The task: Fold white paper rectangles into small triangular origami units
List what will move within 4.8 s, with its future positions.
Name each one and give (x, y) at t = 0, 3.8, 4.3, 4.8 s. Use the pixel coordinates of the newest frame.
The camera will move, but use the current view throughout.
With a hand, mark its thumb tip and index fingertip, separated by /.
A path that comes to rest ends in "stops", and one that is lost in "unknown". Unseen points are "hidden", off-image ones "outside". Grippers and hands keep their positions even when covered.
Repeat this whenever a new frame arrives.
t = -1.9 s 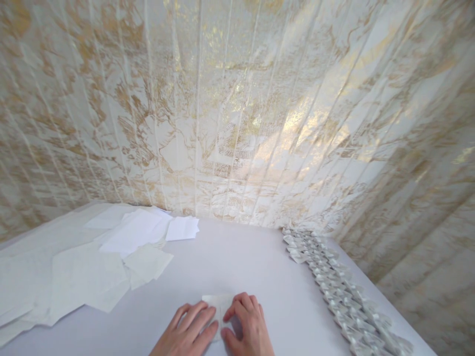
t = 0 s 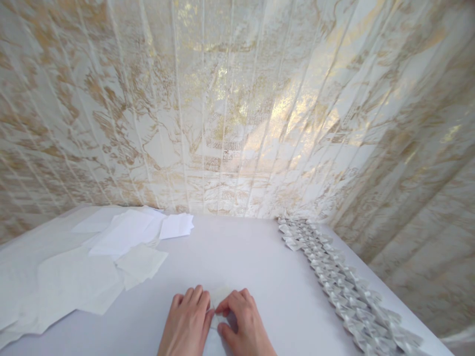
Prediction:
right hand: (231, 329)/(217, 319) (227, 316)/(208, 327) (223, 319)/(208, 335) (237, 315)/(218, 294)

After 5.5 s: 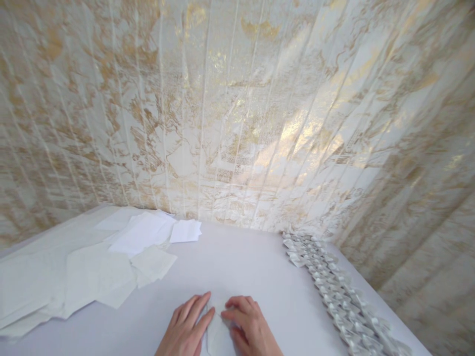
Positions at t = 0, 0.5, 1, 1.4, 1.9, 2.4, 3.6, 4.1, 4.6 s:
left hand: (198, 335)/(216, 313) (204, 342)/(220, 322) (215, 331)/(215, 331) unknown
right hand: (241, 336)/(217, 320) (232, 344)/(215, 324) (217, 350)/(214, 322) (214, 346)/(214, 328) (225, 354)/(215, 331) (228, 350)/(216, 332) (220, 341)/(218, 338) (221, 329)/(220, 330) (241, 336)/(227, 314)

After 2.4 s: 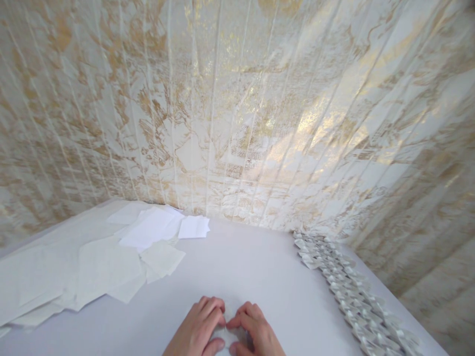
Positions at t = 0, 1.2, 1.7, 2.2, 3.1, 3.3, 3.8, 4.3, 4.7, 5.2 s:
folded white paper with printed text: (226, 330) (225, 326) (221, 325) (223, 327) (228, 317) (225, 326) (229, 319) (228, 324) stops
left hand: (214, 343)/(223, 334) (217, 331)/(217, 342) unknown
right hand: (238, 351)/(225, 331) (230, 340)/(228, 338) (231, 328)/(230, 329) (251, 337)/(237, 313) (246, 323)/(243, 324) (241, 335)/(232, 328) (248, 342)/(232, 327) (244, 338)/(229, 321) (240, 341)/(226, 321) (252, 348)/(228, 322)

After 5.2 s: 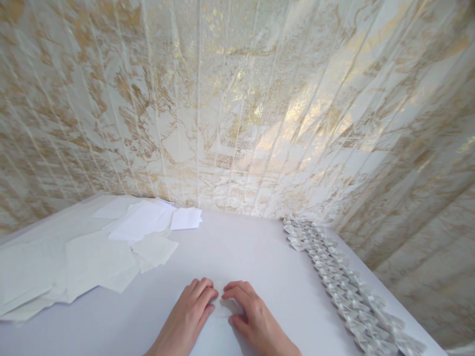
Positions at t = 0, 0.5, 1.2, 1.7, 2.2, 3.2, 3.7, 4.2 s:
folded white paper with printed text: (220, 305) (220, 303) (219, 300) (219, 296) (219, 296) (216, 295) (226, 296) (222, 296)
left hand: (210, 302)/(220, 304) (213, 305)/(219, 303) (213, 310)/(212, 312) (209, 297)/(207, 306) (208, 297)/(207, 305) (206, 296)/(211, 296) (204, 297)/(214, 302) (211, 300)/(213, 307)
right hand: (243, 322)/(220, 302) (236, 315)/(219, 304) (228, 311)/(221, 310) (235, 296)/(233, 303) (235, 297)/(233, 301) (222, 307)/(206, 304) (263, 297)/(240, 308) (235, 305)/(222, 293)

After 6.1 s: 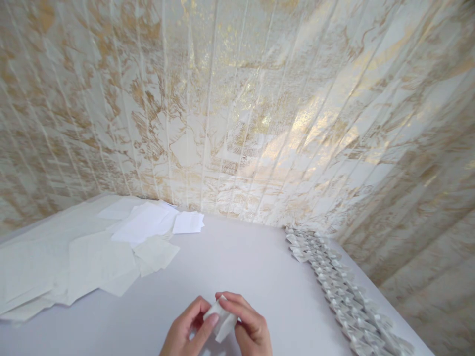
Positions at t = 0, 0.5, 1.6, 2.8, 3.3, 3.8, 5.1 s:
folded white paper with printed text: (221, 318) (224, 333) (225, 332) (217, 331) (217, 328) (223, 313) (220, 312)
right hand: (229, 318)/(221, 304) (226, 312)/(224, 321) (220, 322)/(218, 336) (222, 315)/(224, 323) (221, 316)/(221, 328) (232, 305)/(234, 319) (226, 324)/(221, 310)

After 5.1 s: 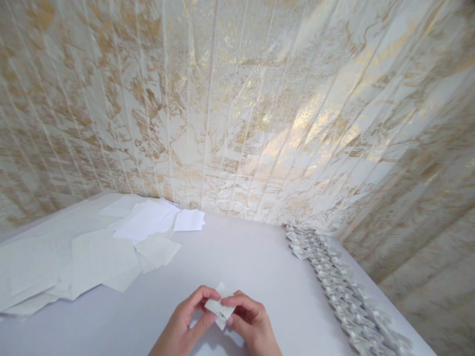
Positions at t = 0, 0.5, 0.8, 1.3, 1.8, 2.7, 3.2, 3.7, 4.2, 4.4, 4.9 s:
folded white paper with printed text: (220, 308) (223, 306) (222, 318) (223, 319) (221, 318) (220, 320) (221, 319) (223, 320) (224, 318) (230, 317) (230, 319)
left hand: (219, 311)/(220, 303) (216, 306)/(211, 313) (218, 306)/(212, 319) (219, 309)/(209, 322) (217, 307)/(218, 299) (218, 308)/(220, 301) (219, 309)/(221, 295) (219, 306)/(222, 293) (220, 307)/(220, 301) (222, 312)/(223, 306) (223, 310)/(213, 331)
right hand: (227, 319)/(222, 305) (227, 319)/(218, 311) (229, 306)/(225, 321) (227, 310)/(233, 317) (228, 312)/(227, 301) (232, 304)/(228, 301) (232, 303)/(228, 310) (236, 300)/(233, 296) (231, 305)/(229, 301) (232, 300)/(235, 316) (233, 300)/(234, 317)

